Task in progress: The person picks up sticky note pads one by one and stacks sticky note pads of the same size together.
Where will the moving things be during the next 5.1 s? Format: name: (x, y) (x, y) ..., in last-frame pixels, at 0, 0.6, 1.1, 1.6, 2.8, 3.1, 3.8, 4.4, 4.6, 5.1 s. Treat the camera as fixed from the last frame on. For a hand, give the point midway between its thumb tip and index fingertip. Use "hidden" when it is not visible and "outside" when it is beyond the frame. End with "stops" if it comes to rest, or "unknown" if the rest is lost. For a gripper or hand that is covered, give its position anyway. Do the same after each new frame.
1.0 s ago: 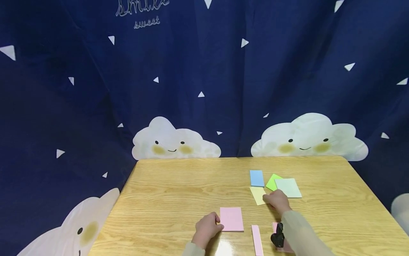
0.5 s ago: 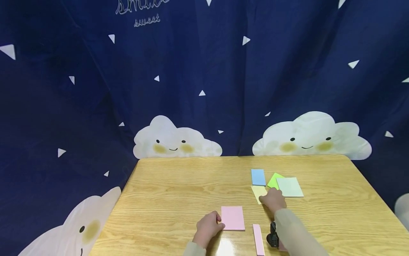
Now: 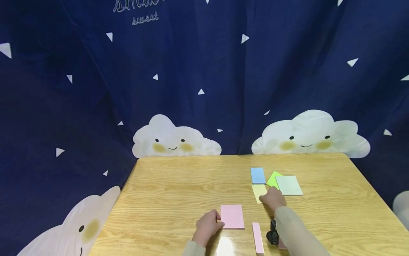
yellow rectangular sticky note pad: (260, 193) (262, 195) (265, 197) (272, 198) (274, 200) (271, 200) (270, 202) (272, 206) (274, 209) (277, 213)
right hand: (267, 199) (272, 200) (275, 201) (281, 203) (281, 204) (279, 204) (277, 206) (280, 210) (282, 213) (286, 217)

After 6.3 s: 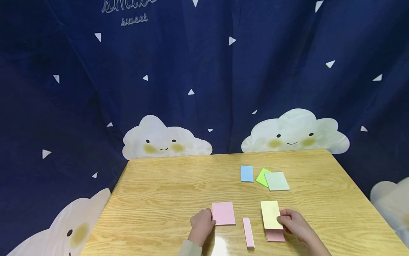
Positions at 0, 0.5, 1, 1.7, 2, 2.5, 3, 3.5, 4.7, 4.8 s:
yellow rectangular sticky note pad: (272, 215) (274, 220) (275, 224) (274, 226) stops
right hand: (278, 218) (281, 223) (282, 228) (282, 229) (282, 230) (283, 225) (289, 210) (291, 198) (295, 184) (295, 184)

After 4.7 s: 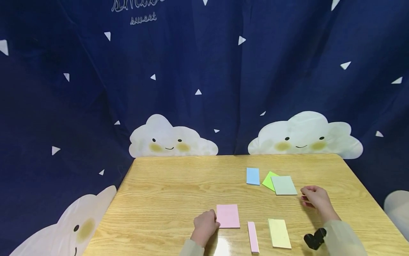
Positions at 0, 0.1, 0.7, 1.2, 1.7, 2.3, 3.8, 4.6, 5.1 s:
right hand: (303, 189) (303, 189) (302, 191) (302, 191) (300, 193) (298, 193) (292, 192) (292, 194) (293, 195)

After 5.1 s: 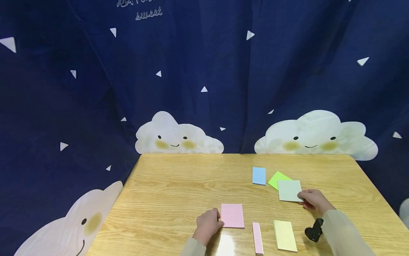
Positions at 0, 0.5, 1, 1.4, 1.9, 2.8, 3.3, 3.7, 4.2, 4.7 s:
pale green square sticky note pad: (291, 191) (292, 192) (292, 196) (291, 196) (288, 194) (286, 189) (283, 188) (282, 187) (277, 188) (273, 190)
right hand: (301, 197) (302, 196) (303, 200) (303, 200) (300, 197) (297, 193) (295, 191) (294, 191) (289, 192) (285, 194)

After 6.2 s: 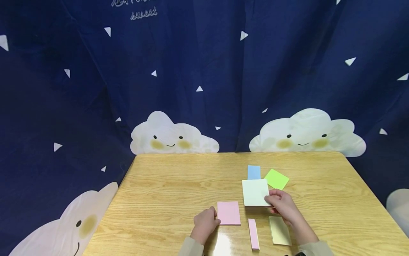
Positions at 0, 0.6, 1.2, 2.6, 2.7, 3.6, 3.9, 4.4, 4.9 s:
pale green square sticky note pad: (256, 193) (250, 196) (241, 201) (230, 206) (229, 206) (228, 207) (228, 207) stops
right hand: (267, 196) (261, 200) (252, 204) (240, 210) (240, 210) (238, 212) stops

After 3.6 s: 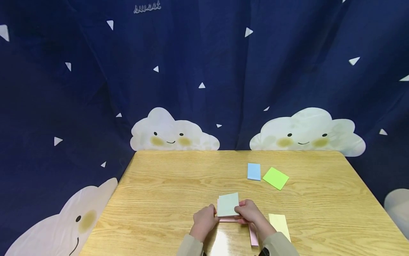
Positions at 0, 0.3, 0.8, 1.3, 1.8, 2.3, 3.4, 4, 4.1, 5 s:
right hand: (238, 209) (238, 209) (236, 210) (239, 211) (242, 210) (247, 206) (285, 189) (290, 188) stops

